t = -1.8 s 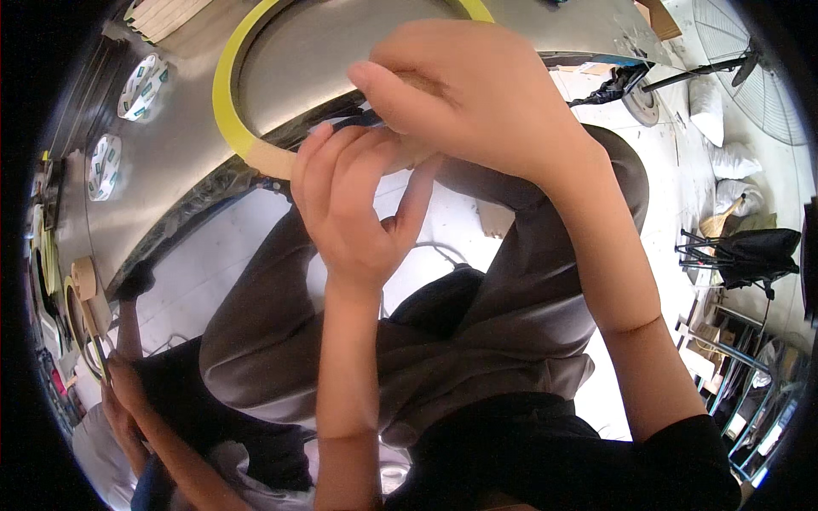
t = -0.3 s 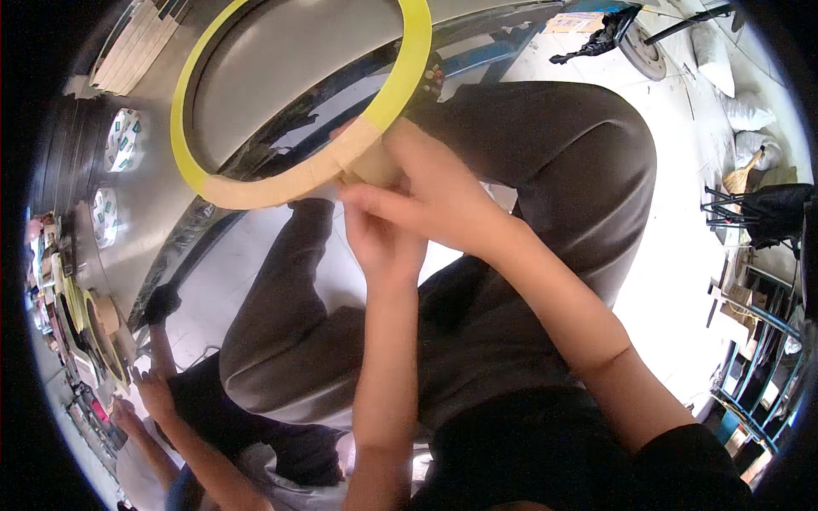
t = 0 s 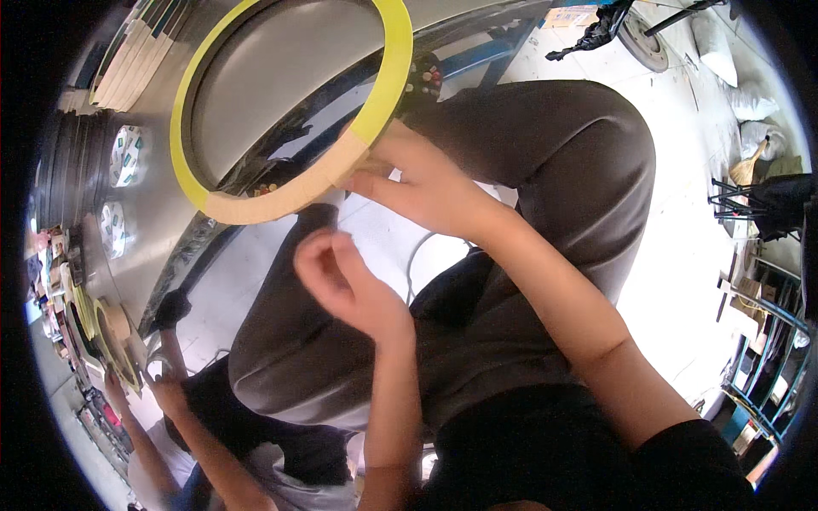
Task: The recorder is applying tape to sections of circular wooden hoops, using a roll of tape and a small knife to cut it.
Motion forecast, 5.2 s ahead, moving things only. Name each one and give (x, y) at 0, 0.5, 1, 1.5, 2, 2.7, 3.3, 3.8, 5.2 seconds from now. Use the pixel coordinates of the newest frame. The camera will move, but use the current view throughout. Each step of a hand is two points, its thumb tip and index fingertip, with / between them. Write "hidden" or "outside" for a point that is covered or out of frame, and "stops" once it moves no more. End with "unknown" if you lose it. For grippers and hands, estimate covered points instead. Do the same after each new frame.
yellow wooden hoop: (291, 97) (289, 99) (291, 101) (294, 93) (292, 92) (289, 90) (289, 86) (281, 87) (255, 89)
small roll of beige paper tape: (366, 171) (351, 187) (355, 196) (358, 205) (349, 206) (349, 194) (341, 196) hidden outside
left hand: (340, 232)/(339, 226) (322, 190)/(311, 148) (330, 191)/(340, 147) (326, 192)/(337, 143) (321, 189)/(336, 137) (330, 173)/(302, 126) (325, 150)/(313, 136) (335, 142)/(332, 156) (333, 134)/(341, 135)
right hand: (346, 187)/(332, 154) (342, 181)/(321, 162) (336, 159)/(323, 152) (354, 195)/(349, 195) (342, 182)/(335, 173) (341, 181)/(333, 168) (346, 180)/(341, 179) (347, 178)/(344, 183) outside

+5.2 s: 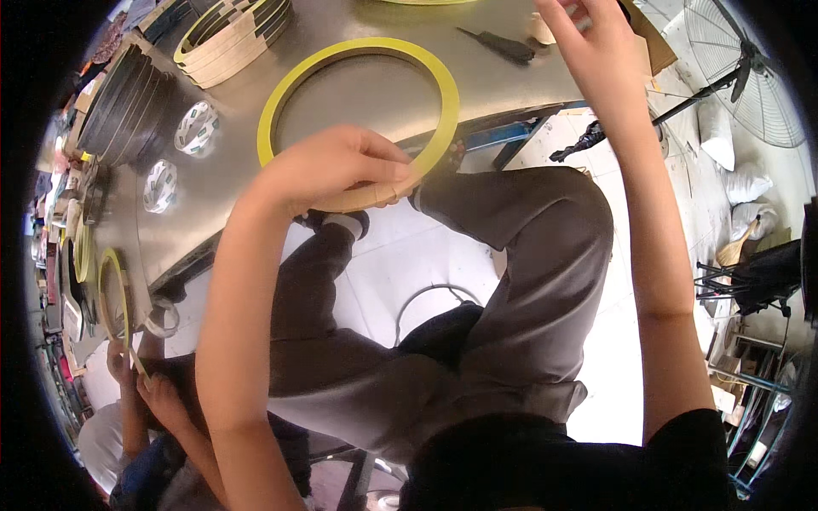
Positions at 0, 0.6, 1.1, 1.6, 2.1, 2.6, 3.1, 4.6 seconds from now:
yellow wooden hoop: (358, 123) (349, 127) (360, 123) (361, 115) (375, 114) (357, 117) (366, 124) (369, 129)
clear tape roll with printed white core: (197, 128) (197, 128) (197, 128) (197, 128) (197, 128) (176, 160) (426, 244) (425, 259)
left hand: (407, 175)/(407, 178) (387, 164)/(390, 157) (410, 176)/(427, 187) (414, 169)/(434, 181) (427, 174)/(448, 176) (396, 186)/(412, 187) (397, 176)/(410, 181) (395, 174)/(403, 186)
right hand: (530, 11)/(550, 19) (407, 176)/(411, 191) (424, 174)/(432, 194) outside (245, 164)/(241, 155) (220, 188)/(219, 174) (455, 303)/(445, 285) (404, 263)/(424, 273)

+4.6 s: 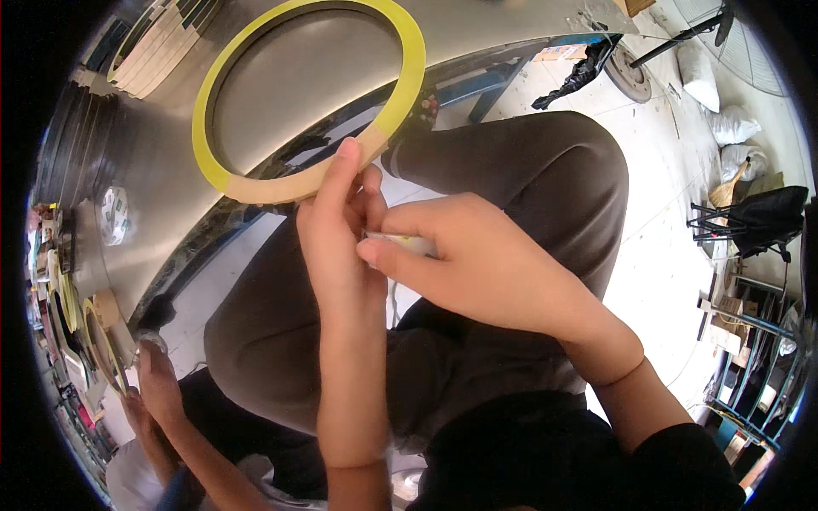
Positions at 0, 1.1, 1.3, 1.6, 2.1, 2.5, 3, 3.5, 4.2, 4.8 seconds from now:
right hand: (375, 256)/(404, 259) (437, 225)/(429, 232) (466, 223)/(438, 231) (461, 222)/(443, 236) (437, 241)/(420, 238) (432, 262)/(423, 237) (449, 262)/(429, 232) (444, 267)/(434, 241) (446, 255)/(434, 241) (430, 248)/(462, 231)

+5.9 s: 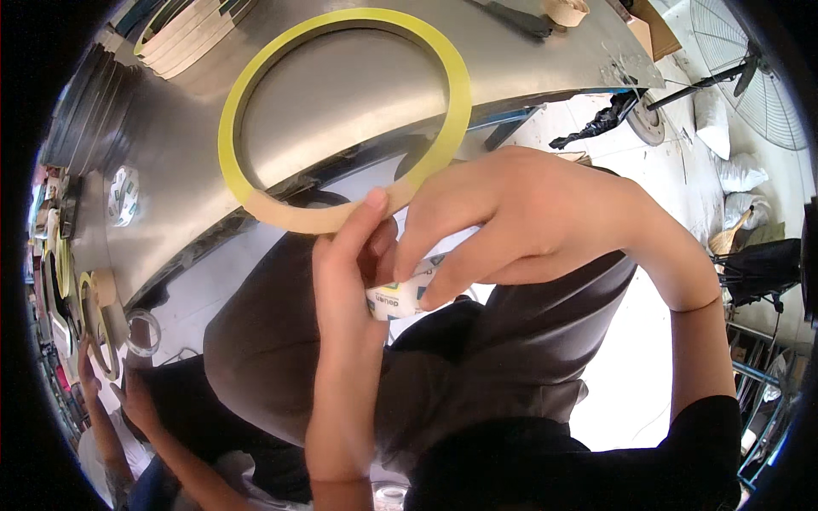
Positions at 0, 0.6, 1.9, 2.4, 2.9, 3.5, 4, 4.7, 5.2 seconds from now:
clear tape roll with printed white core: (406, 289) (452, 274) (419, 248) (412, 245) (413, 244) (409, 246) (409, 247) (430, 243) (413, 239)
left hand: (371, 188)/(381, 213) (373, 191)/(398, 199) (367, 183)/(381, 174) (362, 179)/(381, 173) (361, 182)/(371, 170) (363, 178)/(383, 171) (368, 181)/(383, 172) (382, 188)/(386, 178) (386, 208)/(380, 206)
right hand: (467, 277)/(449, 296) (468, 289)/(457, 284) (423, 189)/(412, 176) (406, 186)/(398, 173) (407, 164)/(393, 150) (398, 159)/(389, 144) (385, 154)/(380, 144) (425, 127)/(407, 102) (403, 199)/(394, 188)

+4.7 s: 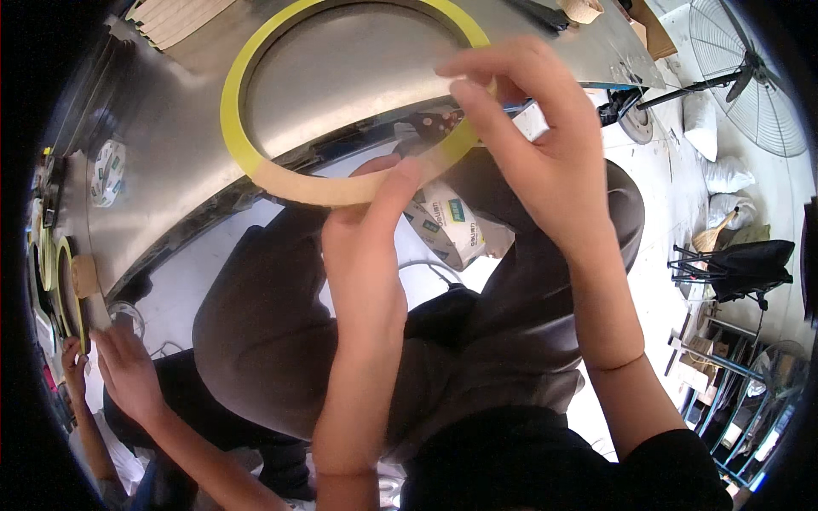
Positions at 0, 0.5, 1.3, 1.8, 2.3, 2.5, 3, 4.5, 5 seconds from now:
yellow wooden hoop: (358, 96) (356, 101) (370, 92) (371, 93) (370, 95) (370, 102) (376, 134) (367, 134) (345, 144)
clear tape roll with printed white core: (447, 224) (440, 216) (458, 225) (437, 225) (426, 208) (402, 183) (385, 166) (407, 167) (436, 217)
left hand: (403, 165)/(401, 157) (407, 185)/(394, 185) (394, 167)/(398, 169) (387, 162)/(399, 172) (390, 167)/(398, 168) (389, 172)/(388, 168) (387, 220)/(379, 202) (410, 226)/(417, 213) (420, 236)/(419, 219)
right hand: (458, 104)/(442, 78) (429, 175)/(416, 165) (457, 203)/(470, 236) (416, 189)/(412, 228) (417, 181)/(397, 215) (411, 182)/(387, 198) (404, 233)/(388, 197) (378, 56)/(372, 129) (406, 98)/(414, 273)

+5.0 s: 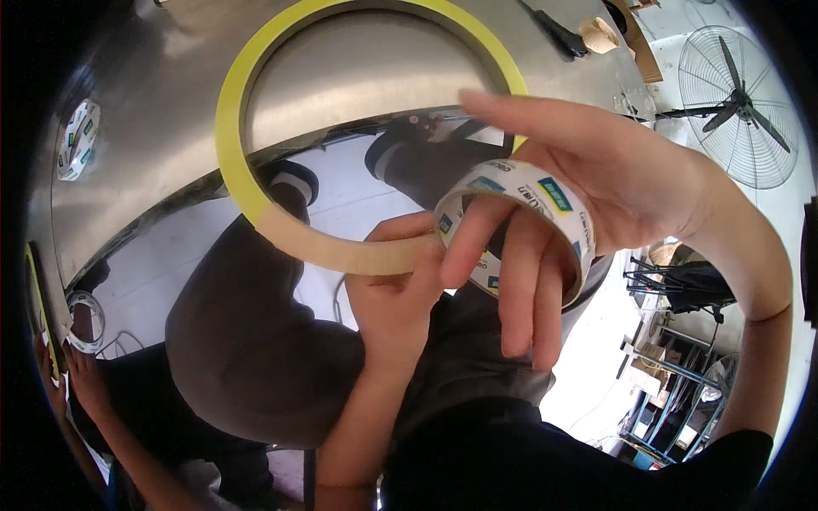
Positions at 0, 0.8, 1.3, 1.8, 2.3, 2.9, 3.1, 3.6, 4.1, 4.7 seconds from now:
yellow wooden hoop: (373, 130) (367, 149) (366, 154) (374, 146) (389, 135) (399, 113) (405, 113) (407, 120) (409, 117) (412, 111)
clear tape roll with printed white core: (514, 233) (493, 209) (530, 246) (530, 256) (497, 255) (496, 272) (529, 276) (528, 275) (484, 256) (452, 219)
left hand: (441, 237)/(438, 219) (487, 260)/(470, 206) (495, 262)/(468, 207) (492, 259)/(464, 203) (463, 253)/(428, 200) (422, 216)/(411, 180) (443, 218)/(431, 180) (477, 243)/(455, 189) (465, 225)/(433, 177) (427, 203)/(400, 158)
right hand: (493, 107)/(483, 283) (455, 193)/(534, 239) (493, 225)/(565, 290) (500, 233)/(558, 309) (475, 235)/(509, 308) (476, 224)/(490, 310) (502, 205)/(518, 297) (511, 228)/(535, 312) (479, 225)/(483, 302) (487, 224)/(486, 192)

